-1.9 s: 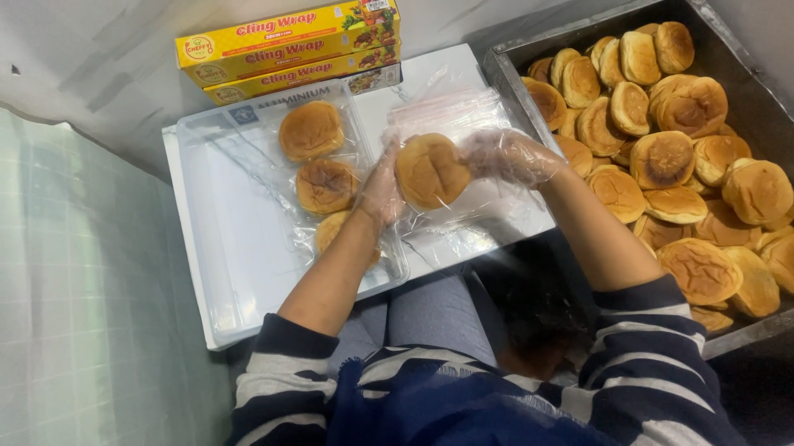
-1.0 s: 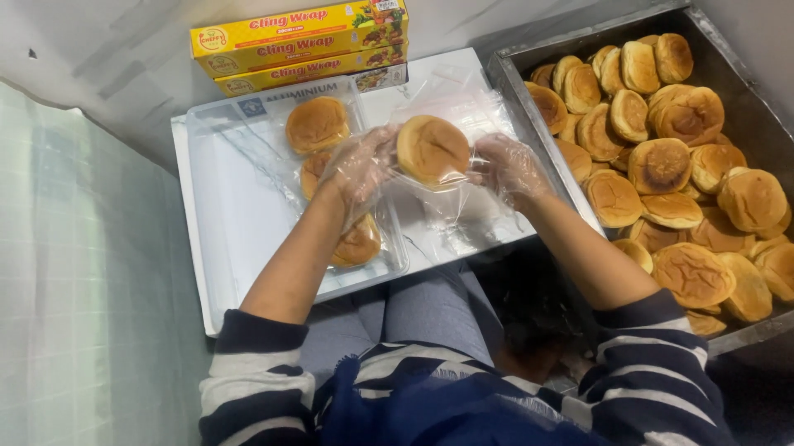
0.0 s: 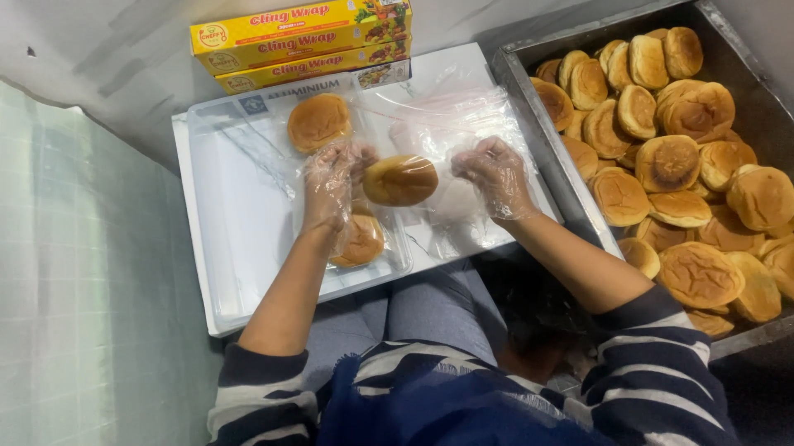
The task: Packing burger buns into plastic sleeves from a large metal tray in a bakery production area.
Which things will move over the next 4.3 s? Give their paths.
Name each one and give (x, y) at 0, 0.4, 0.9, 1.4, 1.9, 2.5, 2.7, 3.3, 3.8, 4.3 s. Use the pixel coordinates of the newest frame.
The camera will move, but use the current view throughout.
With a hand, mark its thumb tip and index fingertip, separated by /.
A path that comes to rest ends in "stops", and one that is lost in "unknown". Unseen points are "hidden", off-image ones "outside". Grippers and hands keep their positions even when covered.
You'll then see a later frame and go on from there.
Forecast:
burger bun in clear sleeve: (399, 181) (403, 181) (403, 181) (404, 182) (403, 183) (408, 184) (413, 196) (433, 186) (409, 195) (351, 247)
left hand: (357, 139)/(360, 141) (358, 144)/(366, 149) (358, 150)/(355, 160) (353, 154)/(345, 152) (350, 161)/(360, 144) (355, 158)/(356, 165) (359, 167)/(358, 169) (306, 222)/(305, 216) (317, 220)/(312, 220) (307, 232)/(307, 224)
right hand: (461, 158)/(473, 154) (465, 159)/(461, 154) (455, 159)/(453, 145) (459, 159)/(453, 146) (457, 160)/(448, 155) (454, 151)/(451, 158) (451, 157)/(450, 167) (464, 160)/(461, 159) (437, 168)/(431, 168) (360, 210)/(365, 216)

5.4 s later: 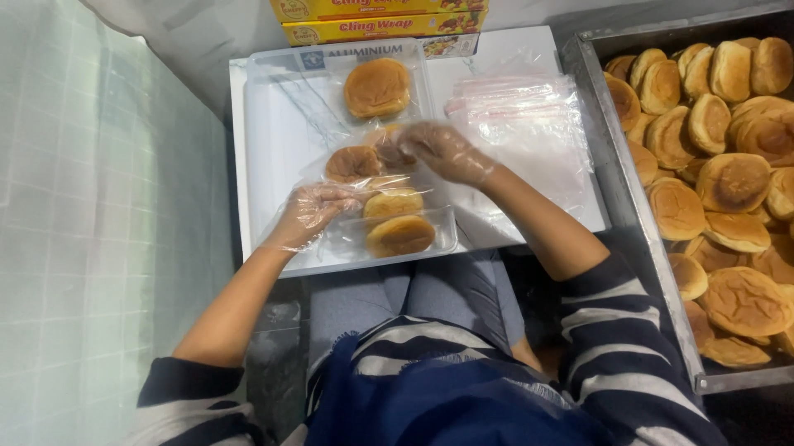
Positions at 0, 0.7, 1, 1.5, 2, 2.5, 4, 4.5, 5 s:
dark-topped bun in clear sleeve: (388, 146) (385, 152) (391, 145) (387, 143) (386, 141) (382, 120) stops
left hand: (357, 205)/(362, 200) (356, 202)/(360, 201) (357, 187)/(358, 184) (337, 135)/(342, 142) (350, 136)/(354, 141) (338, 126)/(342, 129) (364, 130)/(361, 122) (353, 116)/(350, 121) (340, 107)/(339, 112)
right hand: (406, 149)/(396, 146) (390, 133)/(396, 130) (418, 134)/(425, 128) (402, 136)/(405, 121) (406, 133)/(406, 119) (423, 120)/(414, 104) (393, 86)/(379, 64) (381, 79)/(372, 25) (390, 88)/(394, 84)

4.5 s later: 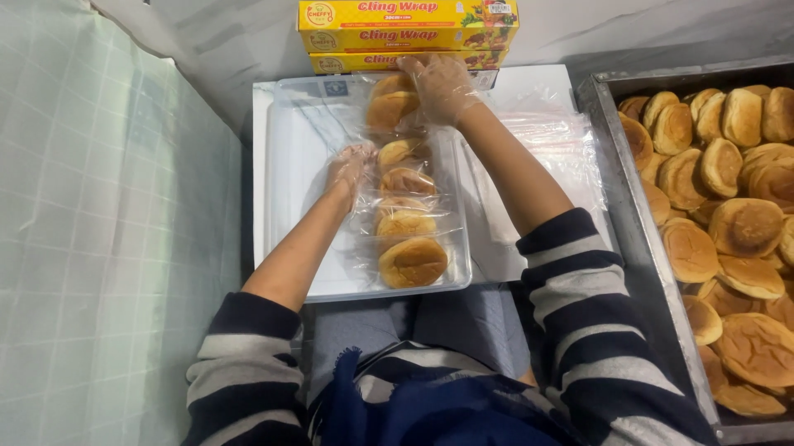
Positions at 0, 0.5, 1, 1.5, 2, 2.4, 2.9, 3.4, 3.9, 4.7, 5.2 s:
clear plastic sleeve: (542, 181) (542, 181) (542, 181) (542, 181) (542, 181) (542, 181) (542, 181) (545, 194) (579, 217) (570, 218) (569, 214)
left hand: (373, 146)/(369, 151) (361, 137)/(360, 142) (352, 184)/(351, 178) (352, 179)/(345, 178) (377, 222)/(375, 217) (450, 235)/(451, 227) (520, 219)/(506, 224) (522, 226)/(509, 225) (554, 235)/(546, 233) (547, 196)/(553, 175) (538, 180)/(545, 161)
right hand: (404, 113)/(398, 62) (412, 122)/(416, 119) (415, 115)/(436, 124) (453, 134)/(458, 132) (585, 200)/(586, 194) (572, 216)/(566, 207) (574, 224)/(573, 211) (573, 222)/(569, 211) (596, 202)/(599, 180) (632, 204)/(640, 199) (631, 210)/(625, 204)

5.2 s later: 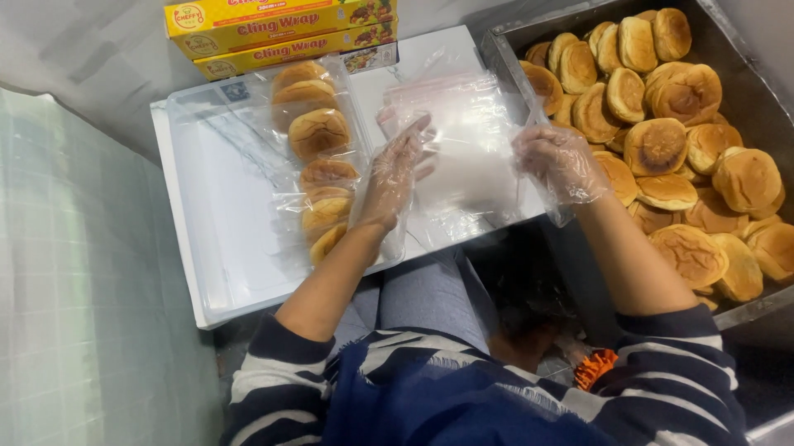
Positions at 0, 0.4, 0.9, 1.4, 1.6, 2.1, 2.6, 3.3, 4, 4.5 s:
clear plastic sleeve: (471, 165) (480, 159) (477, 155) (472, 189) (473, 191) (474, 191) (554, 134) (735, 135) (697, 149) (698, 151)
burger bun with creased top: (655, 146) (655, 146) (655, 146) (655, 146) (655, 146) (655, 146) (655, 146) (655, 146) (682, 141) (689, 148)
left hand: (414, 135)/(426, 116) (433, 124)/(449, 109) (405, 122)/(433, 106) (440, 131)/(470, 122) (445, 133)/(473, 117) (412, 119)/(434, 118) (385, 119)/(401, 125) (395, 118)/(403, 124) stops
right hand: (523, 148)/(518, 143) (530, 137)/(522, 136) (536, 137)/(514, 138) (517, 153)/(465, 157) (517, 147)/(455, 156) (515, 143)/(465, 166) (561, 104)/(535, 97) (733, 119)/(738, 106) (675, 137)/(712, 115) (687, 128)/(718, 121)

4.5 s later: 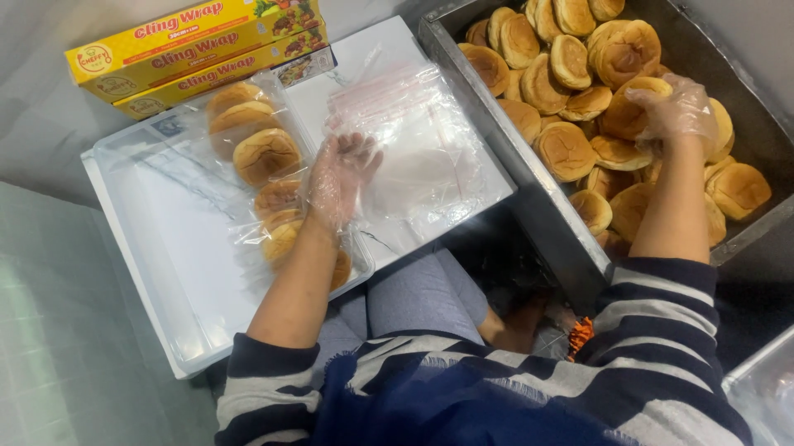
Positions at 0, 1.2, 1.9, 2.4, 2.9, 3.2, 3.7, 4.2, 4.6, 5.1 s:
clear plastic sleeve: (645, 109) (452, 147) (410, 176) (381, 153) (405, 175) (400, 181) (394, 160) (389, 168) stops
burger bun with creased top: (636, 107) (454, 142) (404, 174) (381, 147) (406, 169) (401, 178) (390, 162) (386, 168) (382, 160) (384, 166)
left hand: (333, 134)/(346, 140) (346, 133)/(375, 125) (382, 139)/(405, 155) (359, 131)/(371, 129) (381, 146)/(381, 139) (375, 141)/(374, 137) (355, 131)/(367, 135) (350, 133)/(363, 135) (348, 139)/(351, 132) (363, 148)/(320, 131)
right hand: (628, 89)/(658, 77) (486, 138)/(477, 113) (451, 153)/(445, 152) (430, 144)/(429, 150) (447, 135)/(452, 135) (446, 137)/(448, 134) (454, 133)/(459, 126) (455, 134)/(451, 134) (446, 132)/(441, 129) (447, 133)/(443, 138)

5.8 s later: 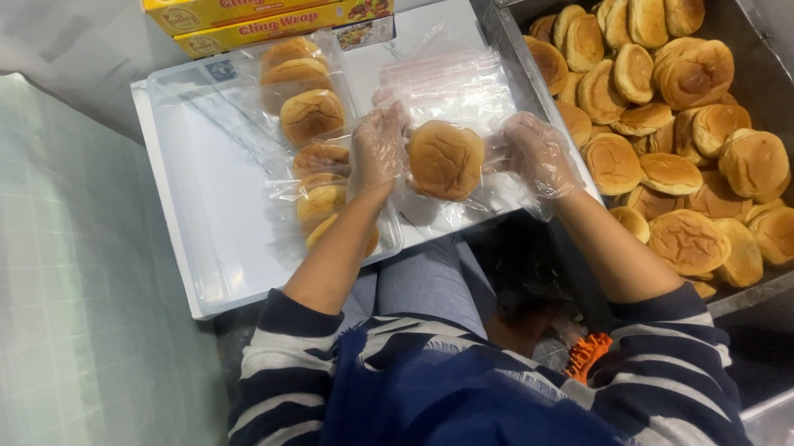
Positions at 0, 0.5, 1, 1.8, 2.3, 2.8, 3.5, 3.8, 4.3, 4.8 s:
browned bun in clear sleeve: (321, 161) (321, 161) (321, 161) (314, 156) (309, 157) stops
clear plastic sleeve: (447, 161) (449, 171) (463, 146) (291, 59) (300, 105) stops
burger bun with creased top: (445, 160) (447, 170) (460, 144) (291, 62) (300, 107) stops
left hand: (401, 107)/(408, 132) (400, 108)/(416, 125) (260, 155)/(273, 143) (276, 161)/(281, 161) (264, 160)/(270, 160) (225, 310)/(232, 311) (279, 371)/(254, 361) (280, 373)/(257, 368) (292, 272)/(312, 258) (395, 134)/(405, 132)
right hand: (501, 127)/(501, 136) (488, 146)/(475, 143) (499, 115)/(493, 120) (323, 22)/(316, 29) (319, 90)/(330, 105) (416, 218)/(421, 220) (452, 308)/(452, 305) (483, 265)/(482, 262) (479, 184)/(478, 175) (467, 182)/(467, 149)

